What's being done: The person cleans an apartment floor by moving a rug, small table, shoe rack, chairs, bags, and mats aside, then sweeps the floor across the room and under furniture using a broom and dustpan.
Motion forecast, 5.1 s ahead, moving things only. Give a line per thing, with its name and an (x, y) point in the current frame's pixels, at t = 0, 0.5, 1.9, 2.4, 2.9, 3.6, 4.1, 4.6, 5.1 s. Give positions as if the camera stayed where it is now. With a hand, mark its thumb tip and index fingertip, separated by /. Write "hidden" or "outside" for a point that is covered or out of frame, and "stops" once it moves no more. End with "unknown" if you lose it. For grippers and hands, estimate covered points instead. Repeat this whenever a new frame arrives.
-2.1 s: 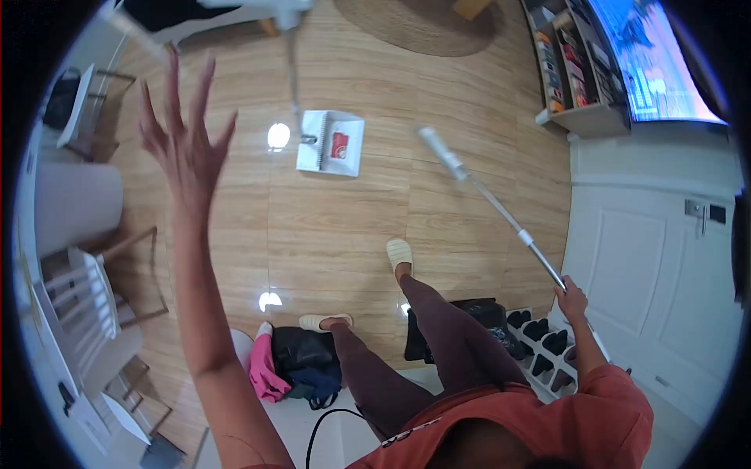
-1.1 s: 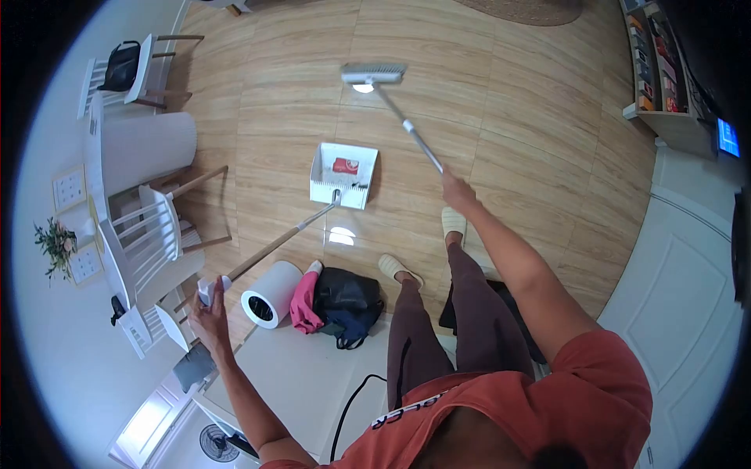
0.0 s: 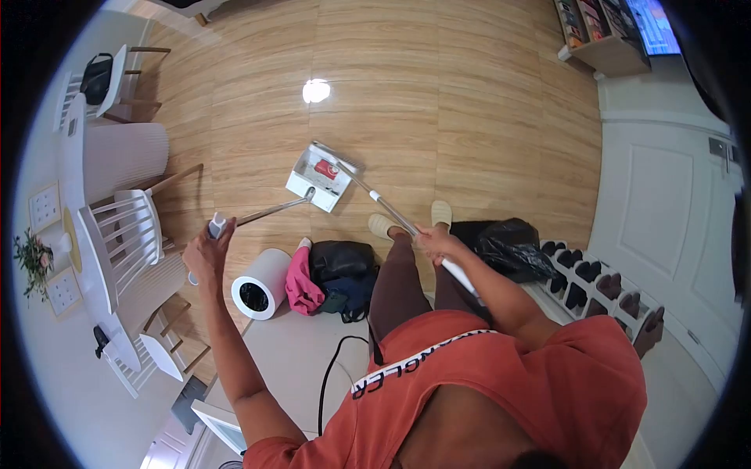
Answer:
white long-handled broom: (377, 197) (472, 212) (559, 72) outside (379, 31) outside (228, 93) (217, 83) (318, 95)
white long-handled dustpan: (319, 179) (326, 178) (422, 72) (377, 33) (329, 87) (251, 102) (269, 110) (304, 103) (368, 104)
left hand: (233, 221)/(215, 227) (227, 232)/(212, 228) (314, 139)/(284, 146) (335, 65)/(309, 87) (306, 156)/(300, 175) (271, 137)/(273, 153) (278, 113)/(286, 130) (362, 97)/(374, 119) (444, 101)/(457, 123)
right hand: (424, 235)/(421, 225) (453, 244)/(455, 247) (550, 100)/(556, 98) (457, 23)/(442, 15) (473, 28)/(459, 28) (255, 7)/(256, 7) (264, 38)/(254, 47) (239, 33)/(241, 40) (329, 40)/(323, 50)

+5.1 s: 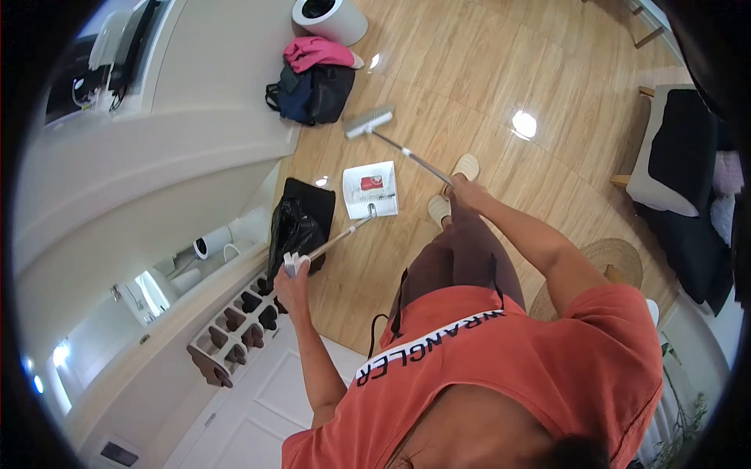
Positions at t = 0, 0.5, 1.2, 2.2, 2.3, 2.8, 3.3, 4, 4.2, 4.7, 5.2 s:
white long-handled broom: (406, 152) (376, 149) (570, 154) outside outside outside outside outside outside hidden hidden
white long-handled dustpan: (371, 192) (370, 206) (382, 139) outside outside outside outside outside outside outside outside
left hand: (305, 262)/(292, 261) (305, 297)/(296, 297) (301, 218)/(290, 216) unknown
right hand: (458, 192)/(455, 180) (435, 173)/(426, 164) (574, 211)/(569, 203) outside outside outside outside outside outside outside unknown

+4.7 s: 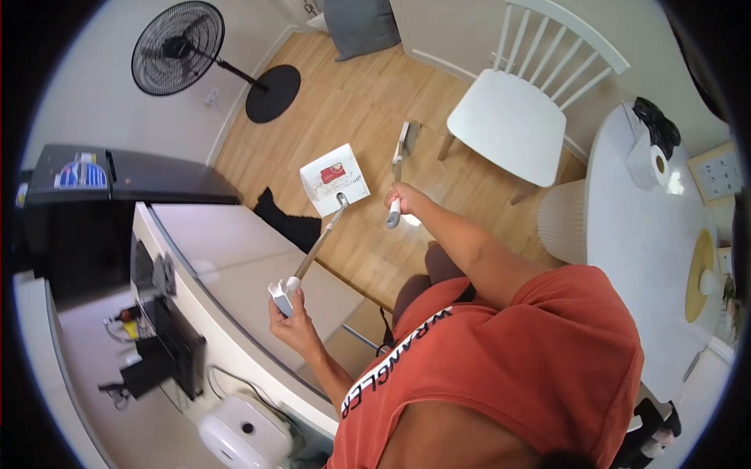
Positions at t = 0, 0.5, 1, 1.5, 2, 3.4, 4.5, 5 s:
white long-handled broom: (398, 168) (431, 97) (351, 112) (456, 267) (536, 230) (540, 123) (505, 61) (546, 213)
white long-handled dustpan: (334, 182) (334, 125) (329, 122) (341, 122) stops
white spindle-back chair: (519, 108) (519, 108) (519, 108) (519, 108) (519, 108) (397, 127) (412, 111) (449, 106)
left hand: (295, 293)/(283, 286) (249, 115)/(240, 113) (245, 74)/(244, 72) (284, 35)/(279, 23) (543, 7)/outside (329, 41)/(314, 37) (389, 6)/(365, 7) (452, 1)/outside
right hand: (389, 189)/(395, 190) (427, 128)/(426, 132) (353, 150)/(350, 151) (417, 280)/(416, 280) (504, 254)/(504, 255) (526, 139)/(532, 147) (526, 88)/(519, 88) (540, 269)/(546, 264)

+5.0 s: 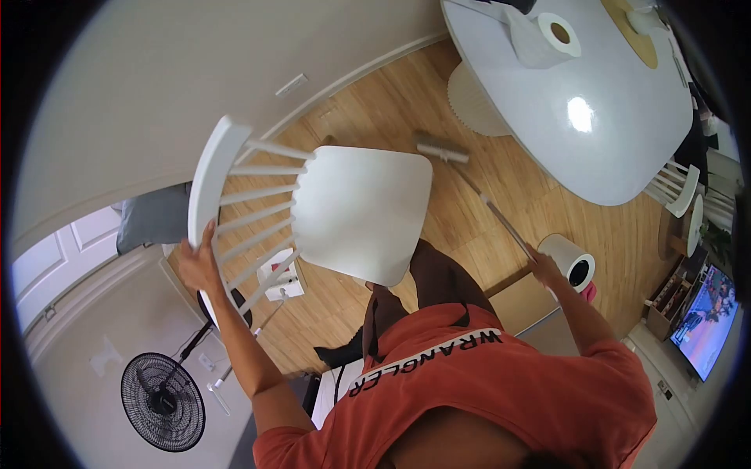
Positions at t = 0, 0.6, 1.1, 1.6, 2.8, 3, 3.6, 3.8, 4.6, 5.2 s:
white long-handled broom: (487, 200) (519, 232) (500, 228) (356, 309) (414, 329) (406, 298) (498, 334) (530, 271) (581, 260) (502, 293)
white spindle-back chair: (323, 209) (353, 119) (356, 101) (368, 95) stops
left hand: (212, 223)/(197, 238) (316, 11)/(278, 14) outside (200, 212)/(203, 207) (317, 305)/(313, 300) (368, 314)/(370, 305) (485, 300)/(499, 296) (543, 287)/(562, 292) (597, 211)/(595, 221) (589, 212)/(586, 217)
right hand: (528, 261)/(527, 243) (531, 304)/(535, 289) (498, 285)/(504, 273) (376, 354)/(379, 336) (406, 365)/(405, 357) (401, 336)/(399, 324) (467, 356)/(467, 355) (503, 292)/(500, 299) (565, 262)/(561, 266) (473, 277)/(484, 281)

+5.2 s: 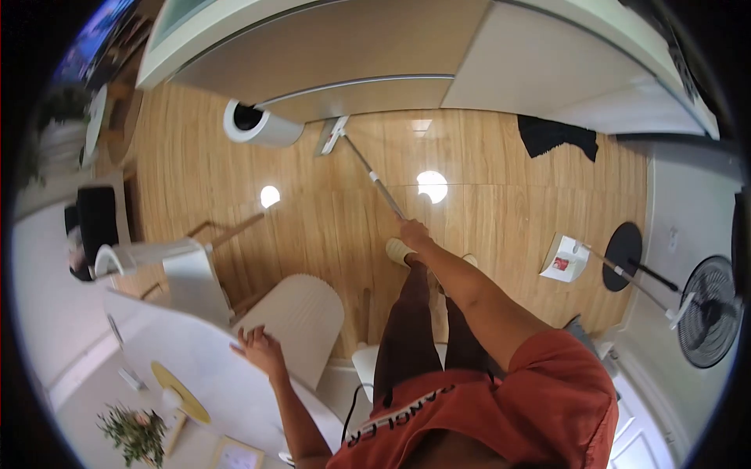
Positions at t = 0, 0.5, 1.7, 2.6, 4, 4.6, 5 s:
white long-handled broom: (374, 177) (513, 215) (572, 233) (579, 234) (408, 234) (495, 204) (586, 245)
black shaggy mat: (556, 136) (556, 136) (559, 137) (680, 226) (431, 326) (475, 281) (572, 287)
left hand: (263, 337)/(264, 328) (415, 280)/(418, 273) (525, 138)/(523, 137) (678, 212)/(678, 211) (411, 300)/(416, 306) (433, 286)/(434, 287) (528, 285)/(524, 285)
right hand: (407, 230)/(394, 209) (516, 280)/(520, 260) (581, 298)/(582, 296) (579, 289)/(572, 288) (448, 260)/(450, 261) (509, 253)/(512, 256) (575, 292)/(574, 284)

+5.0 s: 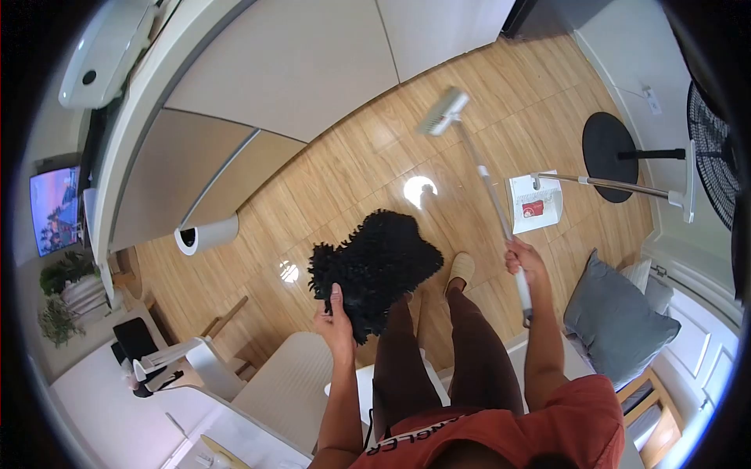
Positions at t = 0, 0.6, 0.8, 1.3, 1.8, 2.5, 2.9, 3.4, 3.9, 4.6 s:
white long-handled broom: (486, 179) (432, 176) (492, 147) (492, 132) (569, 204) (542, 268) (449, 289) (524, 228) (498, 99) (593, 120)
black shaggy mat: (375, 270) (417, 251) (430, 246) (469, 228) (407, 260) (319, 310) (316, 314) (347, 278) (449, 88) (458, 59)
left hand: (334, 289)/(341, 289) (394, 272)/(396, 274) (407, 270)/(405, 267) (431, 250)/(427, 247) (362, 288)/(356, 282) (244, 337)/(228, 322) (238, 347)/(221, 309) (289, 281)/(259, 229) (466, 102)/(427, 46) (428, 96)/(395, 68)
right hand: (503, 244)/(501, 234) (466, 216)/(460, 208) (503, 195)/(498, 186) (504, 168)/(498, 164) (549, 249)/(551, 242) (549, 332)/(553, 307) (486, 324)/(480, 317) (532, 300)/(531, 272) (519, 139)/(519, 143) (610, 188)/(608, 182)

